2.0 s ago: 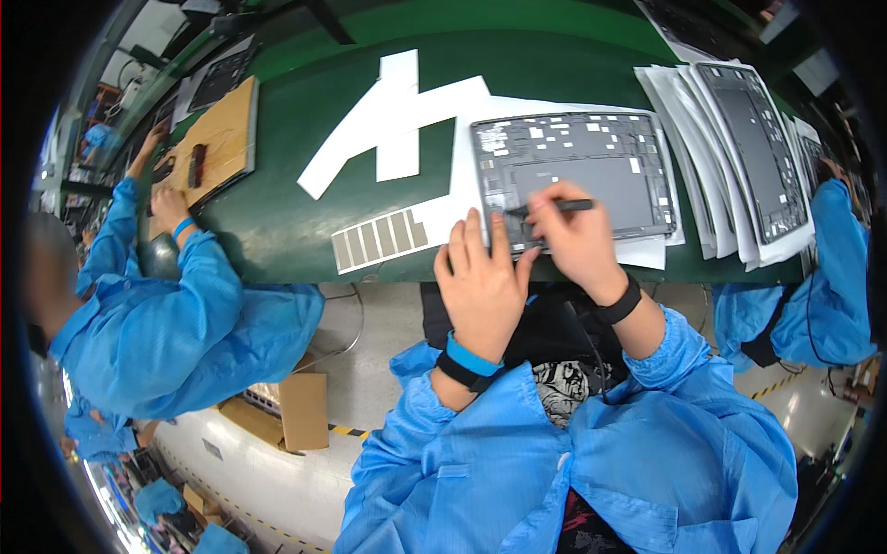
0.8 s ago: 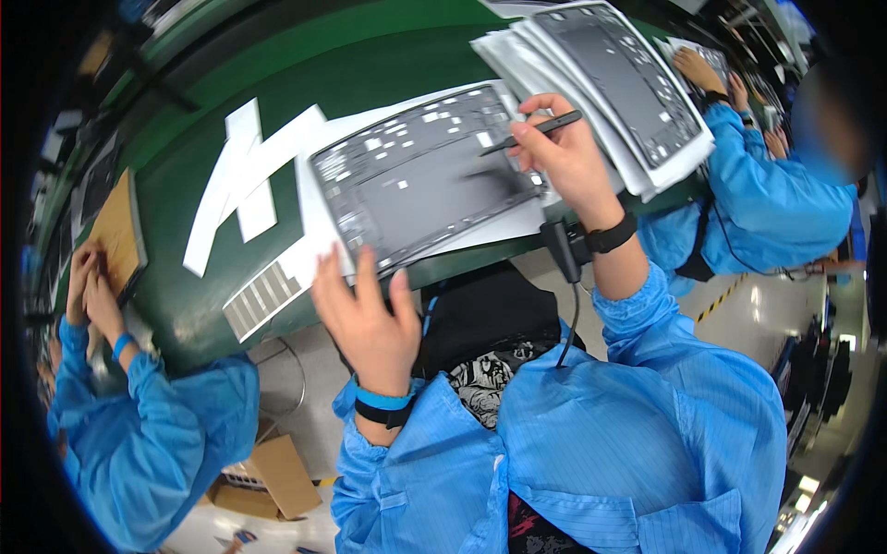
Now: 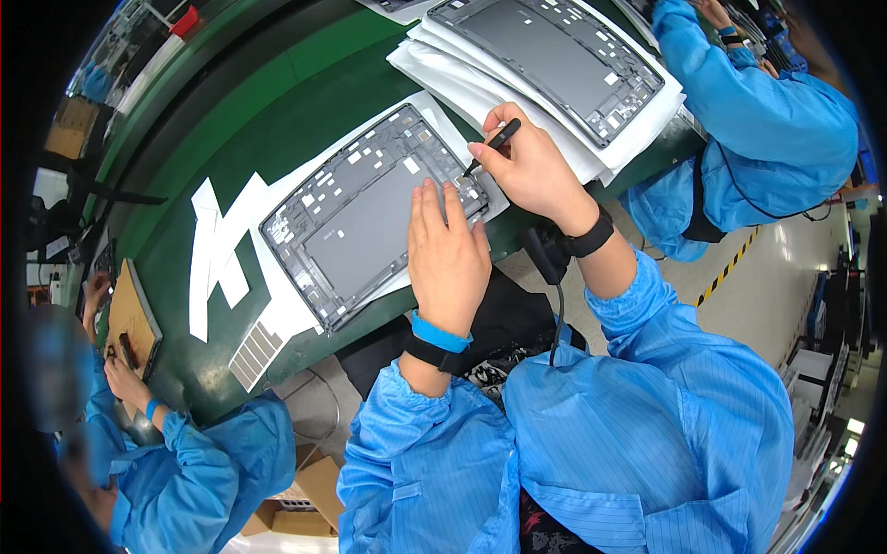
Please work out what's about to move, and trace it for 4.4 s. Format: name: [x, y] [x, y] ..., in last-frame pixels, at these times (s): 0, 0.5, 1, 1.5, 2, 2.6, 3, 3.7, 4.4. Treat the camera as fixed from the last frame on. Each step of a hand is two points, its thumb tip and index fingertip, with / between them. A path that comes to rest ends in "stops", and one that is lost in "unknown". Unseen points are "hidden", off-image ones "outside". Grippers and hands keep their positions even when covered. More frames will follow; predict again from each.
black tweezers: [492, 147] [539, 148] [465, 164] [479, 161] [471, 172] [446, 220] [457, 225] [442, 218] [465, 165]
gray tablet housing with white liner: [371, 215] [371, 215] [364, 215] [366, 209] [344, 199] [217, 114] [186, 139] stops
gray tablet housing with white liner: hidden outside outside outside outside outside outside [303, 6] [364, 190]
left hand: [475, 221]/[447, 183] [488, 211]/[445, 174] [290, 267]/[279, 274] [267, 261]/[264, 268] [250, 227]/[256, 223] [170, 142]/[173, 143] [276, 44]/[273, 63] [221, 53]/[226, 59] [262, 261]/[251, 240]
right hand: [473, 150]/[489, 132] [510, 121]/[506, 138] [458, 168]/[468, 161] [469, 164]/[477, 162] [458, 171]/[469, 175] [435, 222]/[427, 182] [439, 215]/[443, 184] [436, 214]/[439, 181] [454, 176]/[455, 176]

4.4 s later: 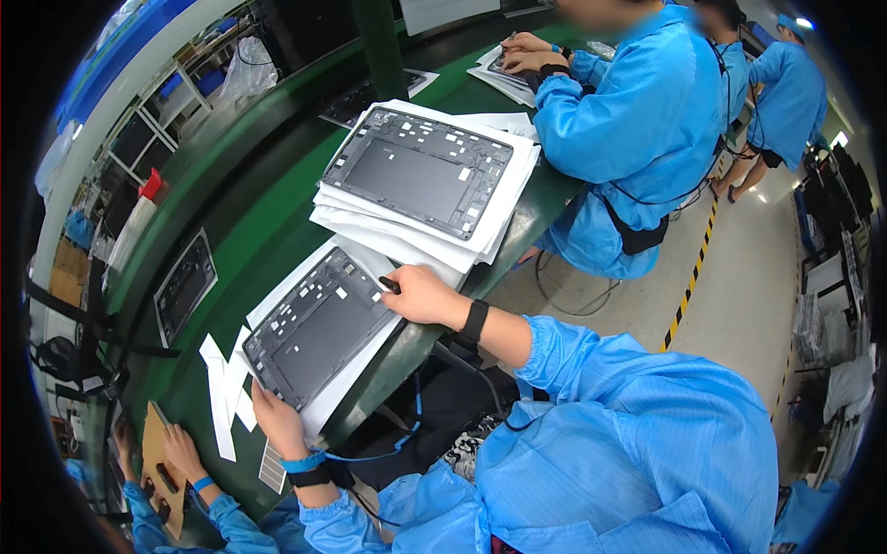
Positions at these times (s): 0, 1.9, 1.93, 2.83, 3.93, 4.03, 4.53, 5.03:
black tweezers: [389, 285] [284, 331] [284, 331] [276, 325] [290, 416] [290, 417] [307, 359] [310, 366]
left hand: [266, 392]/[253, 377] [291, 389]/[275, 384] [291, 386]/[275, 380] [287, 389]/[265, 362] [339, 437]/[299, 430] [341, 436]/[300, 429] [319, 420]/[295, 414] [320, 413]/[296, 405]
right hand: [382, 297]/[386, 295] [271, 333]/[275, 331] [270, 332]/[274, 331] [261, 329]/[266, 329] [284, 424]/[294, 419] [282, 425]/[288, 420] [295, 359]/[294, 355] [299, 368]/[302, 369]

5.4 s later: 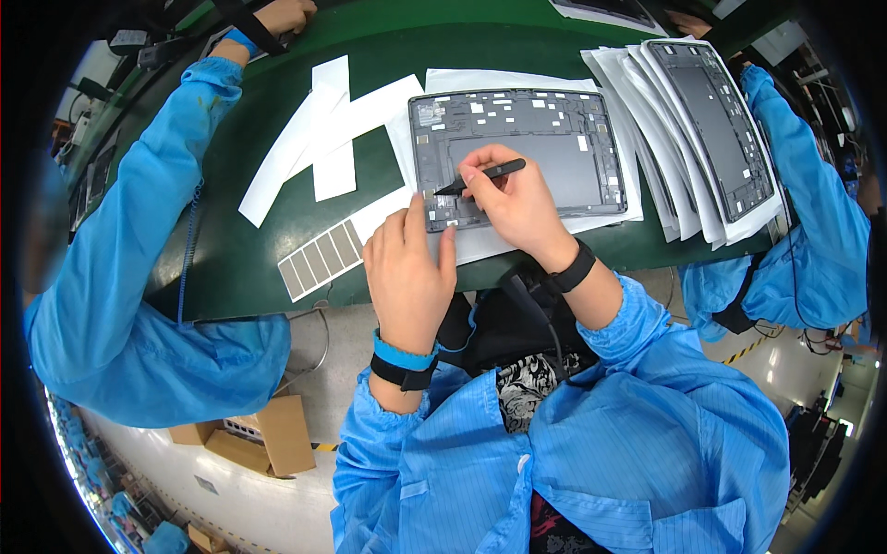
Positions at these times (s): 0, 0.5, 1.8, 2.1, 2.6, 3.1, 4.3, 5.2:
black tweezers: [481, 176] [475, 184] [649, 173] [642, 170] [645, 173] [645, 172] [613, 150] [614, 161]
gray tablet housing with white liner: [517, 158] [517, 158] [517, 158] [517, 158] [517, 158] [517, 158] [507, 150] outside
left hand: [449, 231]/[421, 202] [427, 264]/[379, 226] [604, 215]/[599, 178] unknown
right hand: [465, 170]/[462, 173] [466, 163]/[464, 175] [642, 161]/[637, 157] [632, 165]/[639, 148] [635, 167]/[643, 156] [637, 166]/[645, 159] [603, 177]/[605, 172] [604, 196]/[605, 183]

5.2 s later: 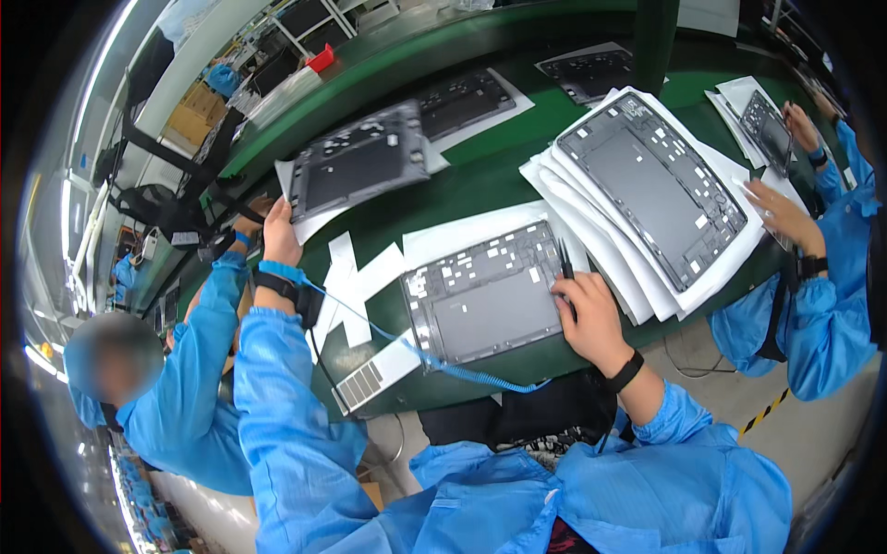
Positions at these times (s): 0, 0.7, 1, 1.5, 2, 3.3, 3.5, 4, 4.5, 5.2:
black tweezers: [565, 266] [564, 280] [563, 278] [573, 263] [585, 259] [584, 302] [524, 320] [391, 361] [394, 347] [458, 332]
gray tablet housing with white liner: [358, 161] [318, 179] [318, 179] hidden hidden hidden hidden hidden hidden hidden
gray tablet housing with white liner: [460, 104] [460, 104] [433, 109] [385, 165] [443, 324] [477, 299] stops
left hand: [288, 203]/[295, 192] [332, 160]/[327, 163] [390, 146]/[382, 149] [273, 191]/[290, 187] [388, 329]/[382, 318] [395, 379]/[371, 365] [410, 386]/[390, 370] [413, 390]/[395, 373] [412, 390]/[396, 375] [458, 371]/[424, 353]
right hand: [563, 301]/[559, 291] [567, 313]/[556, 298] [567, 312]/[554, 296] [570, 297]/[560, 287] [565, 274]/[568, 259] [563, 330]/[563, 284] [528, 318]/[508, 303] [381, 364]/[387, 361] [382, 345]/[379, 340] [445, 330]/[443, 321]

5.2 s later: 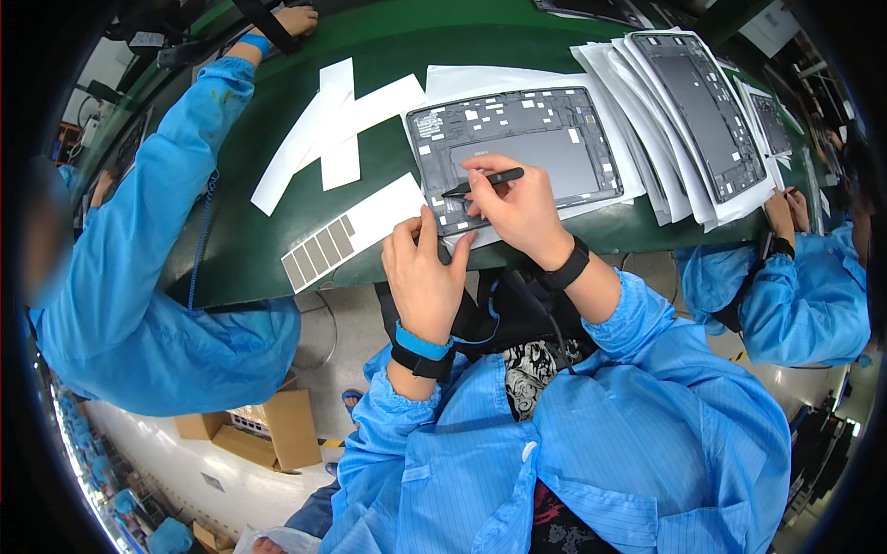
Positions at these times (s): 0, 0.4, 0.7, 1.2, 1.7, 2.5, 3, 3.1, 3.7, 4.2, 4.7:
black tweezers: [484, 183] [486, 191] [487, 192] [487, 192] [510, 176] [377, 203] [477, 137] [472, 135] [469, 137] [430, 152] [371, 198]
left hand: [465, 237]/[426, 208] [467, 241]/[431, 213] [467, 241]/[432, 213] [468, 242]/[430, 213] [481, 238]/[440, 204] [426, 258]/[394, 232] [447, 205]/[419, 179] [451, 201]/[426, 176] [446, 184]/[423, 154] [432, 214]/[400, 182] [418, 257]/[391, 229]
right hand: [471, 177]/[464, 169] [474, 185]/[468, 181] [474, 186]/[468, 183] [473, 188]/[467, 185] [501, 162]/[491, 164] [365, 204]/[365, 202] [468, 132]/[460, 130] [465, 131]/[456, 130] [459, 134]/[455, 136] [419, 148]/[419, 155] [356, 203]/[359, 198]

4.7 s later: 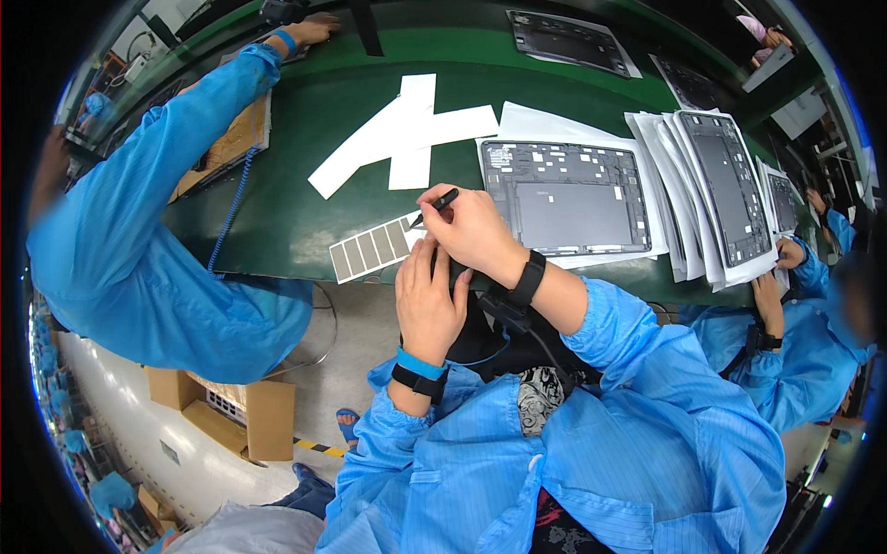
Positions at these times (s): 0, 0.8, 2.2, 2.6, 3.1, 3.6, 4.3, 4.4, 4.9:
black tweezers: [435, 208] [666, 219] [648, 220] [641, 215] [633, 239] [634, 241] [637, 244] [636, 242] [634, 235]
gray tablet housing with white liner: [565, 199] [565, 199] [575, 198] [578, 185] [478, 10] [341, 39] [356, 27] [356, 27] hidden
gray tablet housing with white liner: [568, 42] [568, 42] [568, 42] [568, 42] [568, 42] [568, 42] [544, 18] [546, 16] [639, 23]
left hand: [461, 273]/[443, 242] [631, 253]/[630, 221] [478, 213]/[456, 208] [477, 161]/[469, 170] outside [279, 36]/[274, 43] [440, 21]/[434, 31] [437, 20]/[432, 28] outside/[415, 4]
right hand: [422, 209]/[422, 206] [665, 213]/[656, 209] [647, 219]/[650, 223] [639, 220]/[646, 223] [622, 239]/[630, 210] [627, 246]/[634, 215] [627, 243]/[638, 216] stops

